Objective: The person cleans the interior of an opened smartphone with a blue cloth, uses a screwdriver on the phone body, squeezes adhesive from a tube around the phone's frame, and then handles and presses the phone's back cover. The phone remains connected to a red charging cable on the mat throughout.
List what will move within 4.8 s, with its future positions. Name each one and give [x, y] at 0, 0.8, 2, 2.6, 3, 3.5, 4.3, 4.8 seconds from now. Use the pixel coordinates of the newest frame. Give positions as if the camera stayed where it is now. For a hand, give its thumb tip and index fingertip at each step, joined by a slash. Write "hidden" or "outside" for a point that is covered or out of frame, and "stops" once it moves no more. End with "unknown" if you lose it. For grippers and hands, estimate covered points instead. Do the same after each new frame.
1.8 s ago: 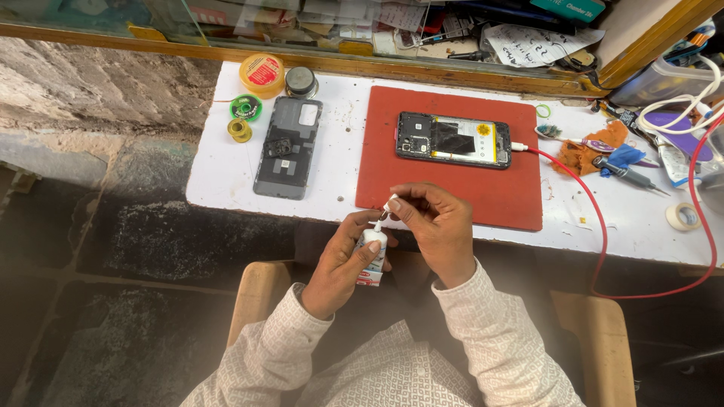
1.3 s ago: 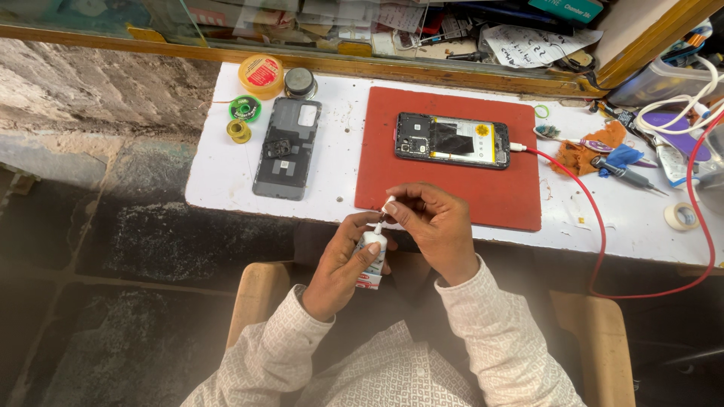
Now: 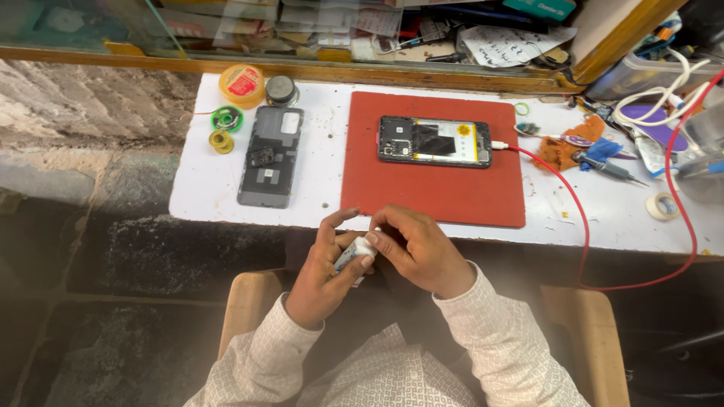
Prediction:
white adhesive tube: [354, 256] [606, 115] [594, 119] stops
dark grey phone back cover: [270, 157] [270, 157] [271, 137] [331, 174] [395, 238] [453, 246] [545, 223] [553, 231]
small black camera lens cover: [261, 157] [261, 157] [281, 133] [291, 158] stops
left hand: [370, 257]/[356, 211] [272, 227]/[274, 241] [262, 161]/[254, 153] [332, 213]/[323, 196] [352, 190]/[351, 176] [370, 188]/[376, 209] [440, 203]/[438, 216] [446, 214]/[433, 221]
right hand: [370, 236]/[380, 237] [665, 107]/[646, 137] [298, 192]/[299, 173] [349, 203]/[339, 176] [417, 242]/[405, 219] [442, 302]/[468, 230] [480, 242]/[475, 223] [490, 241]/[479, 242]

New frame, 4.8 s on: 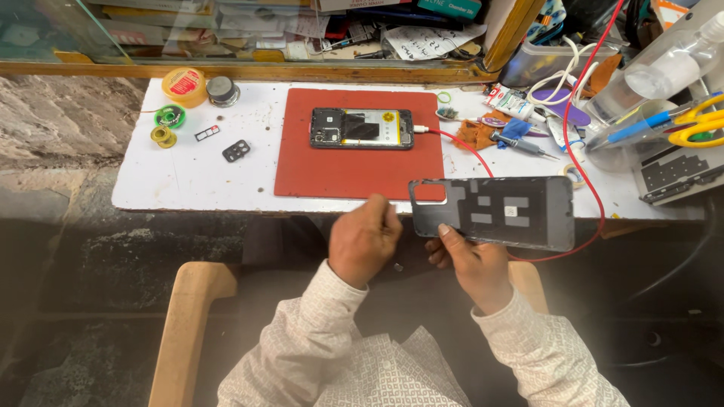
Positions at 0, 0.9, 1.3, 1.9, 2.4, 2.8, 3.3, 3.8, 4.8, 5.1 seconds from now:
dark grey phone back cover: [492, 211] [477, 215] [468, 220] [460, 198] [462, 195] [461, 198] stops
left hand: [396, 204]/[385, 211] [399, 196]/[403, 202] [390, 185]/[385, 207] [400, 203]/[406, 210] [385, 200]/[404, 208] [396, 209]/[410, 206] [396, 210]/[406, 217] [394, 213]/[398, 214] [398, 211]/[405, 211] [399, 210]/[411, 207]
right hand: [445, 230]/[436, 233] [434, 236]/[422, 240] [427, 245]/[415, 248] [431, 232]/[422, 236] [443, 221]/[436, 225] [439, 224]/[432, 225] [434, 230]/[429, 234] stops

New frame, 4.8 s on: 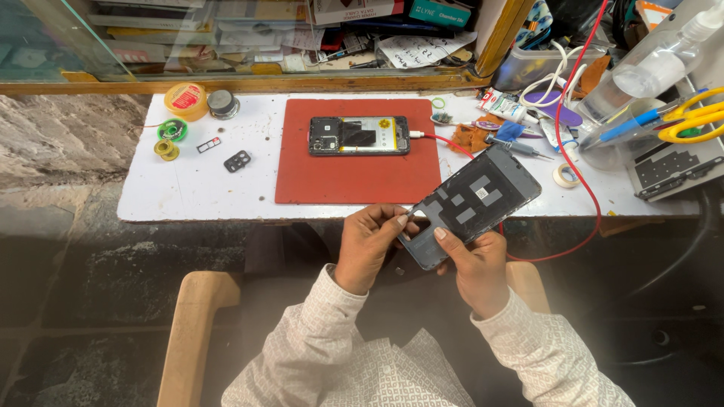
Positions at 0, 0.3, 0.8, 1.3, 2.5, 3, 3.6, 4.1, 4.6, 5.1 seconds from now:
dark grey phone back cover: [468, 206] [465, 207] [468, 207] [468, 205] [437, 202] [421, 232] [421, 258] [420, 258] [425, 257] [423, 266]
left hand: [400, 217]/[407, 217] [401, 217]/[414, 213] [403, 216]/[415, 221] [397, 207]/[416, 213] [383, 199]/[385, 199] [410, 227]/[415, 218] [410, 219]/[416, 227] stops
right hand: [441, 233]/[436, 237] [438, 235]/[434, 236] [440, 235]/[436, 237] [443, 232]/[437, 233] [409, 253]/[409, 267] [430, 232]/[428, 224] [426, 230]/[423, 227] [430, 225]/[430, 230] [441, 218]/[432, 227] [432, 231]/[425, 229]

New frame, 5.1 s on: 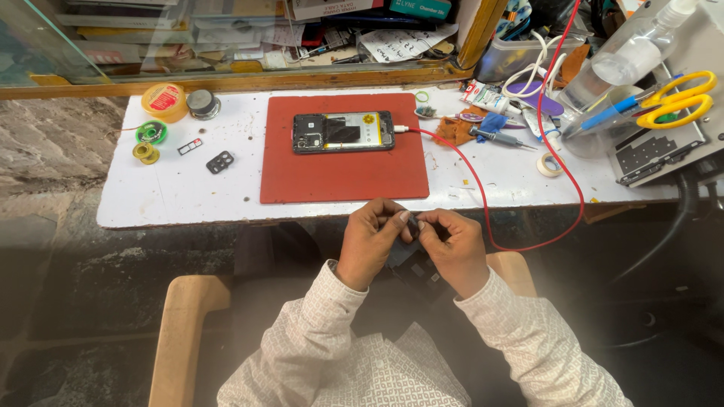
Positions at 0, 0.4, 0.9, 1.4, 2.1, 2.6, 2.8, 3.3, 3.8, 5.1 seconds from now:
dark grey phone back cover: [415, 261] [414, 263] [416, 264] [417, 266] [417, 266] [416, 266] [417, 267] [408, 218] [421, 229] [400, 169]
left hand: [405, 215]/[407, 217] [408, 217]/[411, 219] [412, 222]/[414, 224] [411, 223]/[414, 224] [408, 220]/[410, 221] [409, 222]/[412, 222] [407, 221]/[411, 221] [353, 187]/[359, 190] [382, 216]/[380, 218] [380, 207]/[369, 214]
right hand: [423, 226]/[416, 224] [421, 227]/[415, 227] [422, 228]/[416, 229] [421, 229]/[415, 230] [421, 231]/[413, 226] [420, 228]/[413, 227] [422, 231]/[412, 226] [438, 215]/[440, 190] [454, 200]/[460, 177] [411, 198]/[406, 216]

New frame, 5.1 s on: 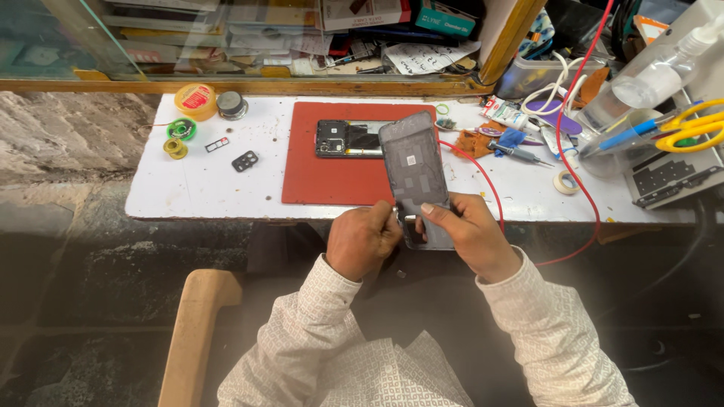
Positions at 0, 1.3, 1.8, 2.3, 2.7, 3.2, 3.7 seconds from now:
dark grey phone back cover: [416, 180] [424, 190] [419, 202] [412, 208] [401, 219] [406, 243] [408, 240]
left hand: [393, 216]/[383, 222] [394, 202]/[393, 207] [387, 201]/[388, 216] [382, 202]/[382, 214] [371, 192]/[373, 197] [376, 198]/[376, 220] [382, 204]/[385, 211]
right hand: [425, 209]/[420, 226] [418, 220]/[410, 217] [414, 223]/[408, 219] [409, 232]/[402, 229] [402, 240]/[395, 237] [408, 239]/[407, 208] [412, 233]/[413, 202]

